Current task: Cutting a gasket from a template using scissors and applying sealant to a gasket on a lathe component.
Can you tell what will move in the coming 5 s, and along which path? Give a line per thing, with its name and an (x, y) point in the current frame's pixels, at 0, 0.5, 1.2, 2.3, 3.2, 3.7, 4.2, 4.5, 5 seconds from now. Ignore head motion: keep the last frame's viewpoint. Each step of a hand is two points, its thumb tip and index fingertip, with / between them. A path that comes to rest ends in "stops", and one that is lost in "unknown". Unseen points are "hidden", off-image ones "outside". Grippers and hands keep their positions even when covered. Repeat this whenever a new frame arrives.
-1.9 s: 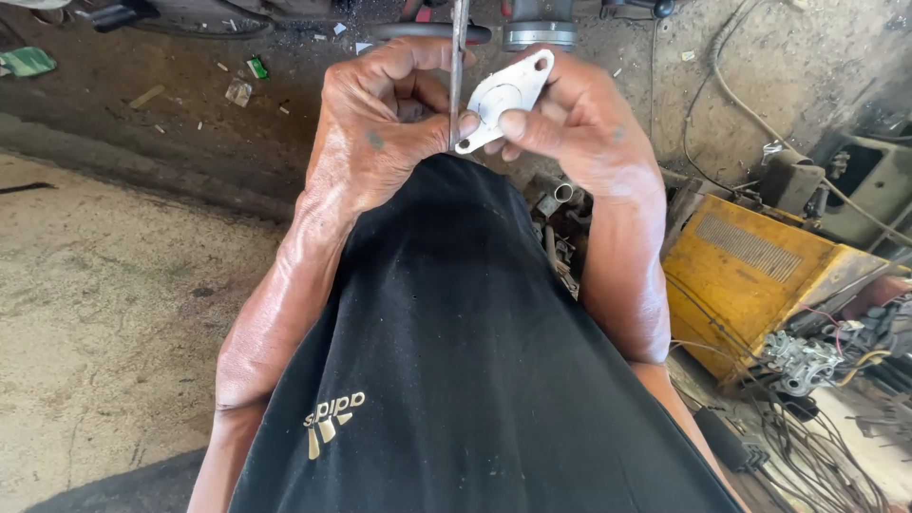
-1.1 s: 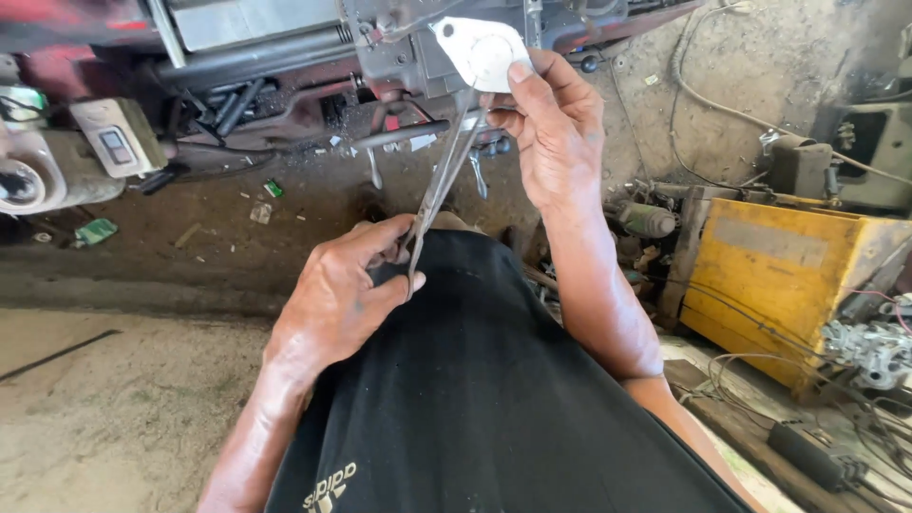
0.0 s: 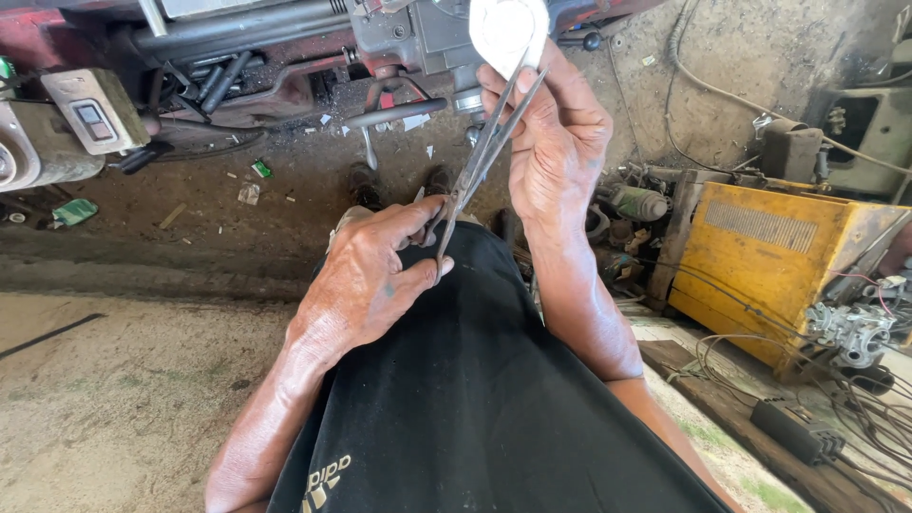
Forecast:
metal scissors: (469, 177) (472, 165) (446, 174) (411, 178) (423, 167) stops
white diamond-shaped gasket with green printed back: (507, 29) (503, 27) (496, 78) (448, 88) (436, 102) (431, 106) (427, 107) (419, 106) (413, 109)
left hand: (447, 265)/(446, 201) (451, 253)/(444, 187) (408, 241)/(415, 186) (378, 249)/(375, 188) (400, 240)/(387, 174) (403, 238)/(390, 172) stops
right hand: (526, 86)/(536, 39) (516, 90)/(522, 58) (593, 44)/(525, 40) (485, 105)/(473, 64) (465, 116)/(506, 23) (454, 118)/(485, 36) (452, 118)/(474, 43) (442, 124)/(461, 64) (438, 127)/(457, 87)

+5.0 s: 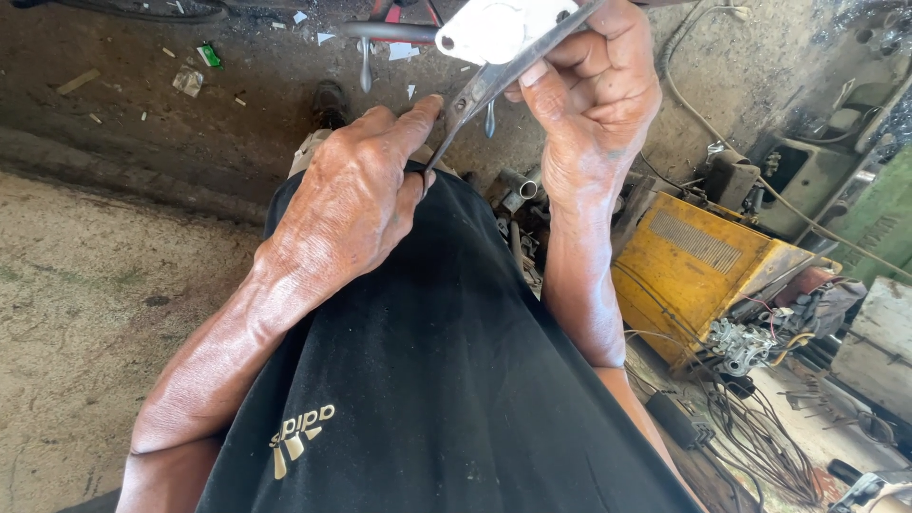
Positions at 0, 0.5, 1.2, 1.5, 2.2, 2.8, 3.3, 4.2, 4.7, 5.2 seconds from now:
metal scissors: (470, 97) (471, 92) (473, 91) (474, 89) (472, 90) (478, 89) (480, 87) (467, 86) (477, 93) (524, 126)
white diamond-shaped gasket with green printed back: (502, 29) (500, 27) (498, 29) (496, 27) (492, 28) (498, 29) (496, 28) (487, 25) (518, 35) (561, 83)
left hand: (426, 181)/(431, 100) (424, 175)/(434, 92) (428, 177)/(435, 87) (430, 173)/(436, 87) (429, 181)/(431, 85) (429, 171)/(437, 81) (440, 178)/(442, 80) (416, 167)/(419, 69) (426, 175)/(434, 85) (469, 206)/(485, 127)
right hand: (526, 60)/(563, 17) (524, 62)/(560, 15) (515, 60)/(554, 15) (518, 60)/(553, 11) (536, 57)/(533, 47) (539, 58)/(539, 52) (541, 62)/(537, 55) (538, 60)/(545, 44) (556, 83)/(553, 56) (595, 117)/(605, 90)

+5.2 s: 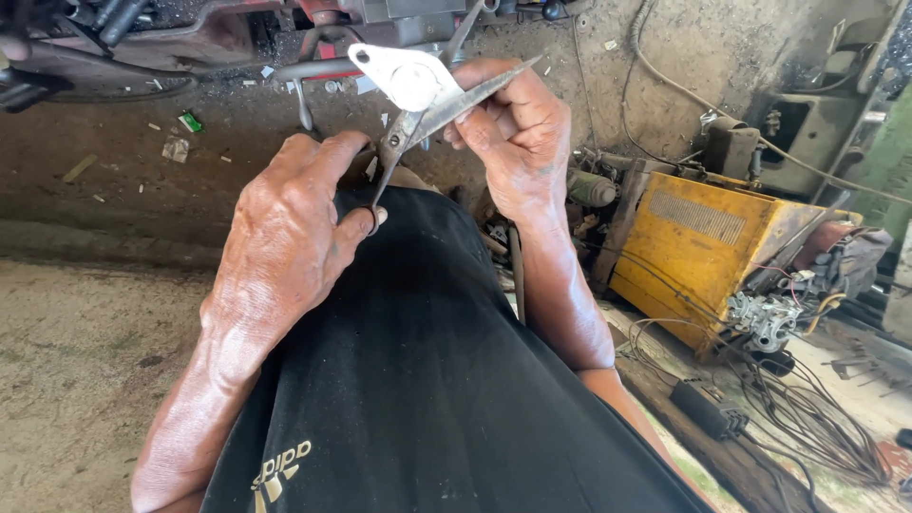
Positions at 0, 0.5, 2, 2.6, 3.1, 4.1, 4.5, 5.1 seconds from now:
metal scissors: (403, 133) (456, 156) (496, 53) (547, 61) (562, 41) (563, 11) stops
white diamond-shaped gasket with green printed back: (413, 83) (473, 116) outside (574, 7) outside outside outside outside
left hand: (369, 221)/(360, 140) (415, 229)/(420, 167) (452, 141)/(450, 42) (500, 145)/(503, 52) (520, 133)/(521, 38) (528, 110)/(520, 11) stops
right hand: (459, 109)/(460, 81) (508, 134)/(506, 121) (543, 29)/(540, 25) (604, 35)/(593, 31) (619, 16)/(612, 12) outside outside outside

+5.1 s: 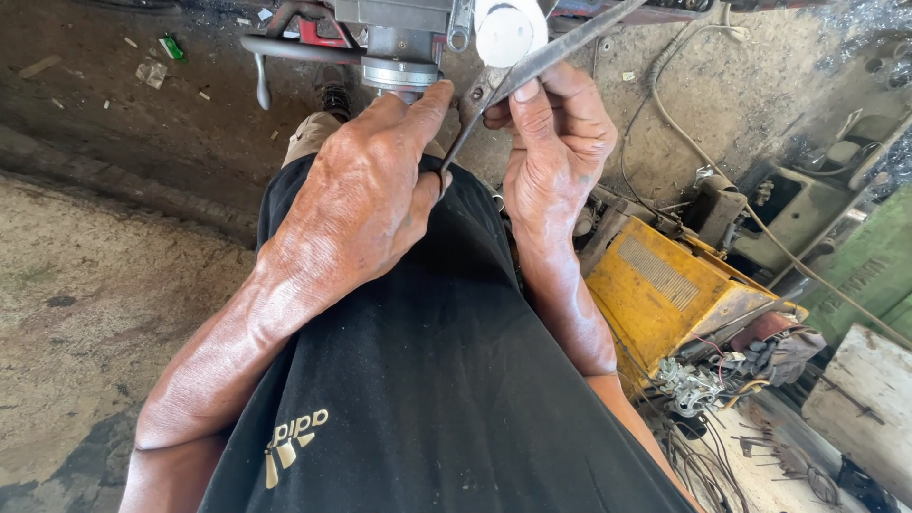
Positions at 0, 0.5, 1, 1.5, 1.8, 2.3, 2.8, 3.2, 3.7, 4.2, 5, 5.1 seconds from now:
metal scissors: (486, 88) (480, 89) (466, 95) (449, 124) (449, 121) (428, 111) (408, 136) (392, 133) (405, 116) (415, 108) stops
white diamond-shaped gasket with green printed back: (510, 31) (502, 31) (519, 26) (527, 34) (517, 21) (500, 35) (495, 80) (479, 71) (454, 59) (449, 56) stops
left hand: (435, 180)/(442, 78) (432, 179)/(438, 79) (431, 193)/(423, 94) (402, 217)/(411, 127) (408, 208)/(411, 116) (380, 189)/(384, 101) (339, 196)/(365, 114) (332, 196)/(350, 111) (349, 185)/(360, 100) (370, 186)/(374, 91) (375, 188)/(384, 97) (378, 187)/(384, 96)
right hand: (525, 89)/(532, 64) (519, 88)/(527, 67) (541, 66)/(544, 60) (565, 57)/(572, 49) (513, 72)/(539, 53) (512, 98)/(525, 36) (554, 65)/(494, 56) (520, 88)/(511, 61) (479, 98)/(478, 88) (476, 98)/(474, 81) stops

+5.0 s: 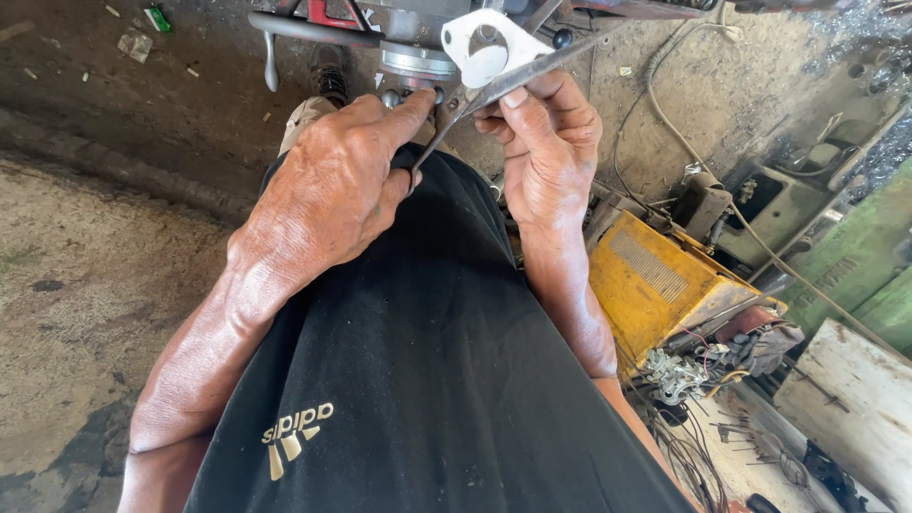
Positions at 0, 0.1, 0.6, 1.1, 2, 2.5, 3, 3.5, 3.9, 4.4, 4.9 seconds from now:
metal scissors: (462, 100) (463, 99) (470, 100) (469, 113) (370, 88) (449, 298) (378, 456) outside outside hidden hidden
white diamond-shaped gasket with green printed back: (493, 48) (493, 47) (504, 47) (518, 45) (531, 191) (501, 201) (467, 457) (373, 478) (342, 474) (383, 443) (474, 291)
left hand: (411, 181)/(427, 90) (413, 180)/(427, 88) (423, 182)/(435, 93) (430, 204)/(429, 118) (405, 231)/(369, 152) (428, 342)/(446, 292) (366, 460)/(403, 460) outside outside outside (438, 267)/(437, 259)
right hand: (514, 97)/(514, 80) (515, 95)/(516, 83) (520, 96)/(526, 93) (538, 86)/(547, 88) (566, 174)/(541, 156) (523, 230)/(507, 177) (458, 477)/(456, 453) (360, 488)/(360, 472) (355, 502)/(372, 473) (381, 453)/(372, 454) (474, 308)/(470, 309)

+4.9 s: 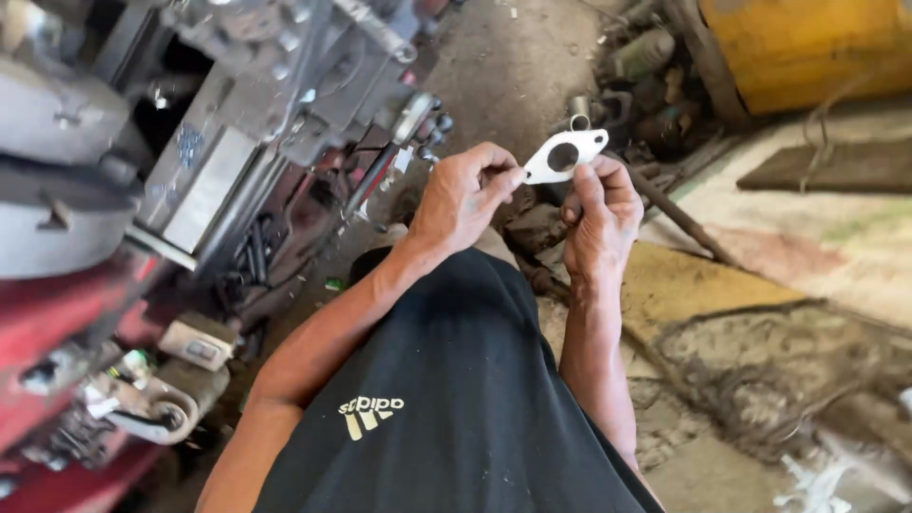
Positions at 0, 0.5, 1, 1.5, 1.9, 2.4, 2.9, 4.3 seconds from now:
white diamond-shaped gasket with green printed back: (564, 157) (441, 23) outside outside outside outside outside outside
left hand: (519, 172)/(517, 170) (422, 72)/(425, 70) (431, 8)/(431, 10) outside outside outside outside outside
right hand: (584, 167)/(583, 171) (454, 19)/(458, 11) outside outside outside outside outside outside

